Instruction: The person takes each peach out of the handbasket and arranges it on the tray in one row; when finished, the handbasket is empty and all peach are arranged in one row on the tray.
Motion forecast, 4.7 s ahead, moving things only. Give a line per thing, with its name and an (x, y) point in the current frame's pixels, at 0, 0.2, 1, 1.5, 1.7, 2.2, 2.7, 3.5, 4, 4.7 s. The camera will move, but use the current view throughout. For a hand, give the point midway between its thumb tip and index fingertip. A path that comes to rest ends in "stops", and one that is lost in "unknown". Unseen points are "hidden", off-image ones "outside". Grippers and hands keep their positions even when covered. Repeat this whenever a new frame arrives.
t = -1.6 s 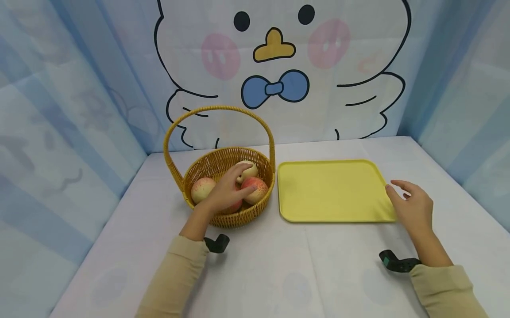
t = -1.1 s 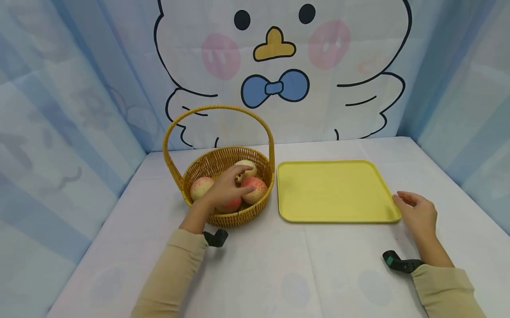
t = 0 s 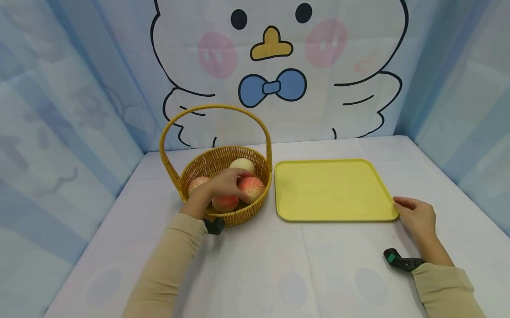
pink and cream peach: (251, 189) (251, 189) (251, 185) (251, 175) (255, 174) (282, 184) (302, 199) (302, 200) (309, 200) (312, 198)
left hand: (255, 187) (255, 187) (254, 183) (254, 175) (258, 172) (285, 183) (305, 199) (305, 198) (312, 196) (310, 196)

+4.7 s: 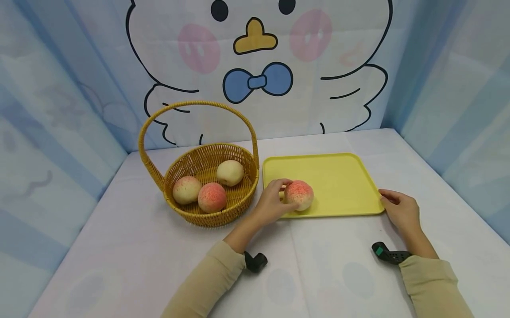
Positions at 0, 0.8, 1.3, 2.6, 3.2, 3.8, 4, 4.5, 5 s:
pink and cream peach: (299, 195) (322, 185) (334, 182) (356, 173) stops
left hand: (297, 193) (321, 184) (333, 180) (352, 172) (356, 172) (335, 183) (323, 190) (304, 204) (259, 207)

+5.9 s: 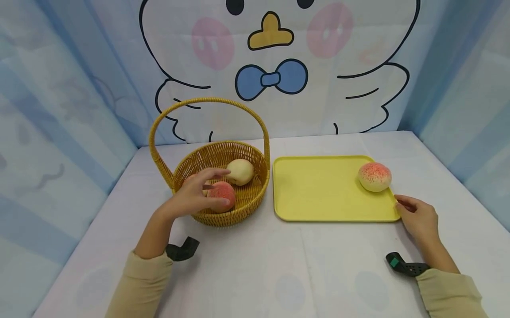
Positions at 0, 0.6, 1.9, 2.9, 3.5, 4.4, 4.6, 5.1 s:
rosy pink peach: (222, 196) (222, 196) (223, 197) (227, 194) (237, 178) (298, 189) (302, 193) (300, 199)
left hand: (232, 188) (227, 188) (228, 194) (232, 192) (242, 175) (302, 189) (305, 193) (305, 197)

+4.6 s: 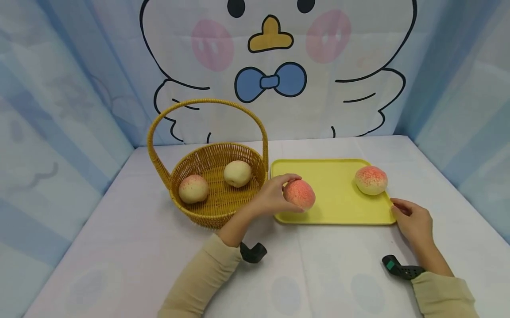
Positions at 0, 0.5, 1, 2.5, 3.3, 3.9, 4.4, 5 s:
rosy pink peach: (300, 195) (298, 201) (300, 202) (334, 185) (343, 181) stops
left hand: (303, 195) (303, 199) (301, 197) (336, 181) (344, 177) (346, 175) (337, 170) (308, 175)

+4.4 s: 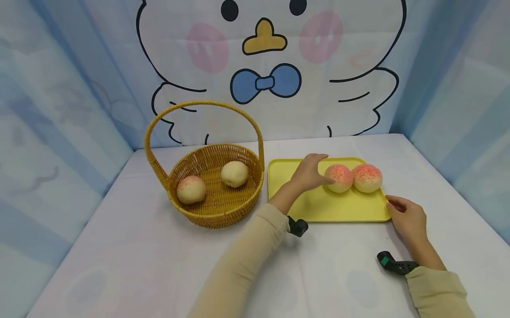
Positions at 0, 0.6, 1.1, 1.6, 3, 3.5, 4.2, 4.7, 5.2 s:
pale cream blushed peach: (234, 174) (234, 174) (234, 174) (234, 174) (235, 173) (234, 172) (231, 151) (241, 153) (268, 168)
left hand: (332, 168) (303, 174) (261, 165) (245, 152) (241, 167) (240, 168) (235, 146) (245, 150) (272, 166)

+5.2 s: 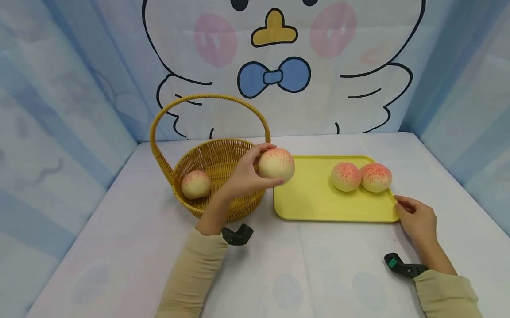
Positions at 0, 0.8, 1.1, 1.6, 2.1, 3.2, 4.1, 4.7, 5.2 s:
pale cream blushed peach: (277, 166) (303, 193) (301, 196) (298, 196) (298, 195) (305, 190) (313, 179) (317, 176) (319, 176)
left hand: (280, 164) (306, 190) (305, 193) (303, 195) (301, 194) (308, 187) (317, 176) (320, 173) (321, 173)

